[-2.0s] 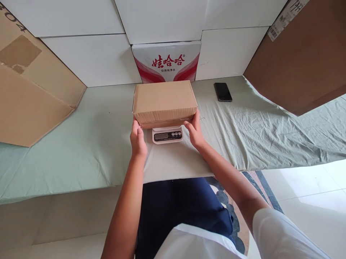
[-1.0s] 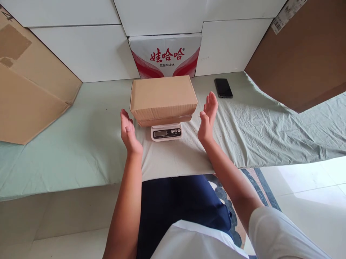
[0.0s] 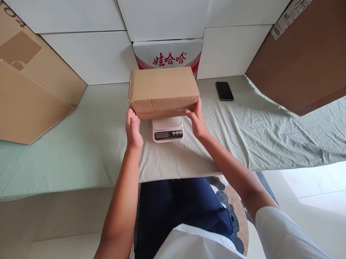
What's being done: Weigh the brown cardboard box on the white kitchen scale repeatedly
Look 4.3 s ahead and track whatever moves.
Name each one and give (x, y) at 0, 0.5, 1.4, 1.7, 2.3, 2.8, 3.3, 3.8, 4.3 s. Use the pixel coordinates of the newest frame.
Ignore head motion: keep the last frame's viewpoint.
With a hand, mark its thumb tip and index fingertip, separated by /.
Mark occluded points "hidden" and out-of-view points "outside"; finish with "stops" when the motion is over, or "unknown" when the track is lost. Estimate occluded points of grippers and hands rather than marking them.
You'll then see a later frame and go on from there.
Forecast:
small brown cardboard box: (164, 92) (163, 87) (163, 86) (163, 85) (165, 98) (166, 101) (166, 102) (166, 103) (164, 86)
left hand: (132, 114)/(137, 100) (139, 92)/(144, 90) (138, 94)/(147, 92) (138, 95)/(144, 92) (133, 130)/(140, 110) (134, 129)/(141, 112) (135, 129)/(142, 112) (134, 129)/(142, 112) (127, 129)/(133, 111)
right hand: (186, 109)/(191, 89) (179, 90)/(183, 81) (179, 94)/(182, 84) (179, 95)/(183, 82) (188, 120)/(191, 101) (187, 121)/(192, 101) (186, 121)/(192, 102) (185, 121)/(191, 103) (199, 113)/(205, 99)

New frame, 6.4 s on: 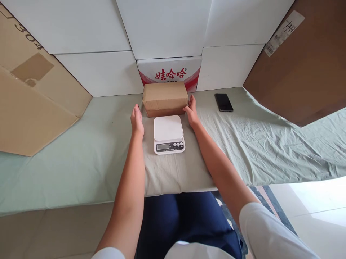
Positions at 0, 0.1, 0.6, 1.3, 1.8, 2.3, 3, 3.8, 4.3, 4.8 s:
small brown cardboard box: (165, 99) (165, 99) (166, 98) (165, 99) (165, 102) (169, 115) (168, 116) (162, 98) stops
left hand: (135, 107)/(140, 103) (134, 107)/(138, 102) (141, 107)/(141, 104) (145, 107)/(149, 104) (136, 136)/(134, 115) (140, 146)/(140, 127) (115, 147)/(122, 125) (129, 120)/(140, 104) (140, 104)/(146, 101) (121, 106)/(131, 100)
right hand: (183, 108)/(190, 94) (184, 106)/(192, 95) (183, 108)/(187, 95) (179, 109)/(181, 96) (187, 125)/(192, 100) (187, 137)/(193, 114) (218, 121)/(228, 104) (185, 114)/(190, 95) (182, 102)/(183, 96) (205, 98)/(207, 94)

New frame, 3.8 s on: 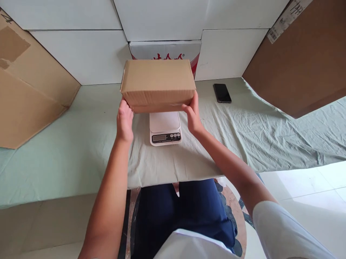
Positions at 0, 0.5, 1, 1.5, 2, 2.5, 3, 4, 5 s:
small brown cardboard box: (158, 86) (160, 87) (161, 88) (161, 88) (160, 84) (163, 104) (165, 104) (165, 105) (162, 80)
left hand: (122, 109)/(134, 92) (134, 93)/(141, 91) (113, 95)/(124, 89) (135, 94)/(142, 92) (125, 113)/(138, 98) (131, 131)/(140, 114) (134, 132)/(142, 115) (129, 131)/(133, 112) (137, 91)/(143, 89)
right hand: (183, 103)/(189, 83) (179, 91)/(181, 85) (203, 88)/(206, 84) (178, 95)/(178, 86) (183, 109)/(185, 89) (186, 123)/(190, 103) (187, 121)/(191, 102) (201, 114)/(203, 100) unknown

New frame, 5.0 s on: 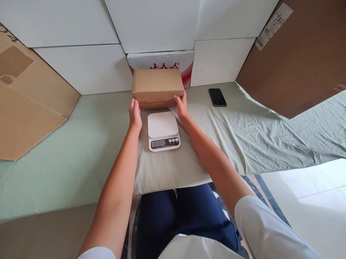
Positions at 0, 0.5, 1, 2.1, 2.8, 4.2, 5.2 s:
small brown cardboard box: (158, 88) (157, 95) (157, 95) (159, 108) (159, 112) (160, 111) (157, 92)
left hand: (134, 100)/(140, 97) (137, 104)/(142, 104) (136, 106)/(142, 102) (143, 139)/(139, 119) (143, 141)/(139, 122) (128, 140)/(131, 122) (134, 103)/(140, 101)

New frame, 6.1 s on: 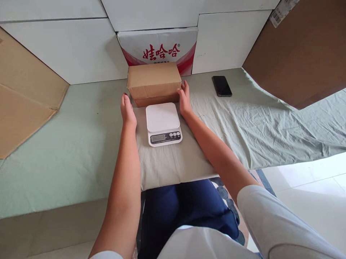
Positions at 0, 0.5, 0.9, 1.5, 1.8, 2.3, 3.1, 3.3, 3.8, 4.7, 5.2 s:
small brown cardboard box: (155, 83) (156, 84) (153, 78) (157, 101) stops
left hand: (124, 94)/(129, 90) (130, 93)/(138, 90) unknown
right hand: (177, 86)/(182, 80) (175, 87)/(175, 82) (173, 88)/(176, 76) (181, 122)/(185, 101) (182, 121)/(184, 101) (186, 118)/(189, 97) (196, 110)/(198, 96) (193, 110)/(193, 97) (192, 110)/(191, 97) stops

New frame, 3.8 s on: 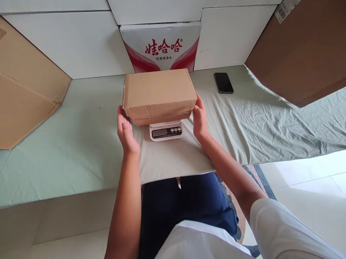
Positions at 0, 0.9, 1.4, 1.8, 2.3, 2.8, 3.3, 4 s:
small brown cardboard box: (159, 96) (159, 96) (159, 96) (159, 96) (160, 97) (161, 57) (159, 78) (158, 79)
left hand: (122, 123)/(121, 105) (123, 124)/(123, 104) (126, 123)/(124, 104) (127, 124)/(129, 106) (132, 124)/(132, 106) (135, 80)/(135, 70) (141, 88)/(142, 88) (141, 89)/(139, 93)
right hand: (194, 106)/(192, 93) (194, 105)/(191, 92) (193, 106)/(190, 93) (191, 108)/(188, 96) (188, 110)/(188, 93) (190, 76)/(189, 63) (179, 84)/(180, 75) (175, 85)/(178, 76)

